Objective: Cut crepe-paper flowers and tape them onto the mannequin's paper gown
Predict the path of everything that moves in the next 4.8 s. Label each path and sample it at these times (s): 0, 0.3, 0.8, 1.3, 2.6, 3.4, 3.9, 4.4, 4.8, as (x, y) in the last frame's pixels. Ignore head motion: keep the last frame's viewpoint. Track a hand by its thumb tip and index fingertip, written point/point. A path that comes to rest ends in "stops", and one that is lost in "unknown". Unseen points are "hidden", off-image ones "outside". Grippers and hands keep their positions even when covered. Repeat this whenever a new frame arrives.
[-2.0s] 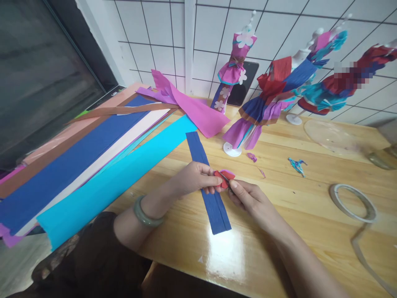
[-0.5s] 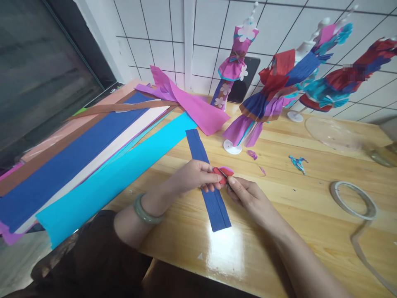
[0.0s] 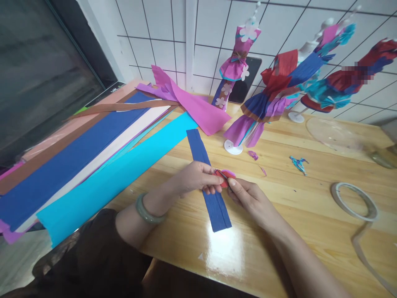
left hand: (225, 181)/(223, 187) (226, 181)/(223, 187) (224, 176)/(223, 185) (226, 177)/(223, 180) (225, 176)/(223, 180) (226, 175)/(223, 180) stops
right hand: (229, 181)/(232, 199) (229, 181)/(231, 200) (231, 177)/(233, 196) (232, 174)/(237, 195) (232, 174)/(224, 192) (232, 176)/(227, 194) (232, 176)/(228, 195) (231, 176)/(224, 193) (230, 174)/(226, 191)

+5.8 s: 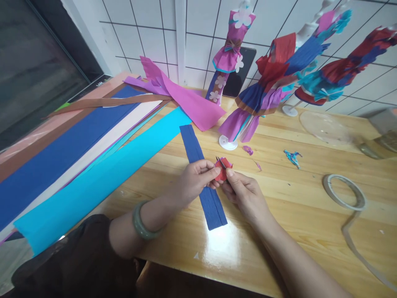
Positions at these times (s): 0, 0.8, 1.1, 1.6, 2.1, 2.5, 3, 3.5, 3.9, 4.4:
red crepe-paper flower cutout: (221, 170) (222, 171) (222, 171) (223, 171) (224, 172) (225, 172) (224, 175) (225, 176) (225, 177) (224, 181)
left hand: (223, 169)/(221, 175) (223, 170)/(222, 177) (224, 171)/(223, 179) (224, 170)/(223, 178) (224, 171)/(224, 178) (224, 172)/(225, 179) (225, 174)/(227, 180) (225, 176)/(227, 181) (225, 176)/(224, 182) (224, 178)/(224, 183)
right hand: (227, 171)/(220, 187) (229, 170)/(222, 187) (229, 169)/(221, 185) (231, 169)/(221, 187) (231, 171)/(226, 189) (232, 171)/(229, 190) (233, 172)/(237, 192) (232, 172)/(238, 192) (232, 173)/(239, 194) (232, 174)/(241, 196)

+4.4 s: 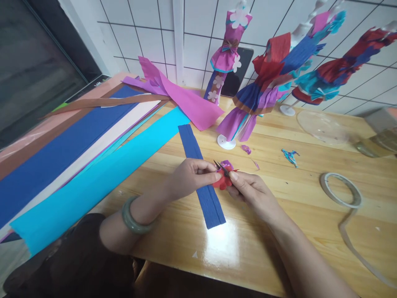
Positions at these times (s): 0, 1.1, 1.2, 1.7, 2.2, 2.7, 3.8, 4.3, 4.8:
black thread snips with yellow handles: (225, 172) (225, 173) (225, 173) (235, 170) (228, 173) (238, 164) (227, 178) (228, 178) (233, 170)
red crepe-paper flower cutout: (222, 180) (221, 182) (221, 182) (216, 181) (216, 188) (220, 172) (215, 176) stops
left hand: (222, 176)/(222, 182) (222, 177)/(220, 183) (223, 177)/(221, 184) (218, 175)/(214, 184) (216, 185)/(214, 192) (225, 172)/(222, 175) (224, 174)/(219, 177) stops
right hand: (230, 173)/(239, 194) (229, 174)/(237, 196) (230, 174)/(238, 197) (239, 162)/(221, 171) (219, 179)/(217, 184) (226, 168)/(231, 179) (228, 169)/(225, 188) (229, 168)/(224, 188) (240, 162)/(226, 177)

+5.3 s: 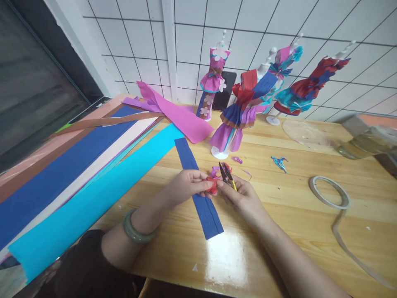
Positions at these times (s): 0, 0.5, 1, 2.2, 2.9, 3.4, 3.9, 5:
black thread snips with yellow handles: (227, 176) (228, 175) (221, 182) (220, 183) (223, 179) (228, 177) (229, 176) (218, 189)
red crepe-paper flower cutout: (212, 186) (212, 184) (208, 176) (209, 179) (207, 179) (210, 183) (209, 180) (207, 181)
left hand: (216, 183)/(216, 188) (217, 182)/(216, 186) (210, 174)/(208, 179) (212, 177)/(211, 182) (211, 176)/(211, 182) (214, 180)/(214, 189) (214, 180)/(217, 182) (212, 183)/(210, 188)
right hand: (218, 181)/(218, 186) (217, 180)/(216, 184) (225, 176)/(216, 187) (221, 176)/(221, 193) (228, 174)/(216, 185) (216, 181)/(216, 184) (216, 179)/(215, 184) (216, 180)/(213, 198)

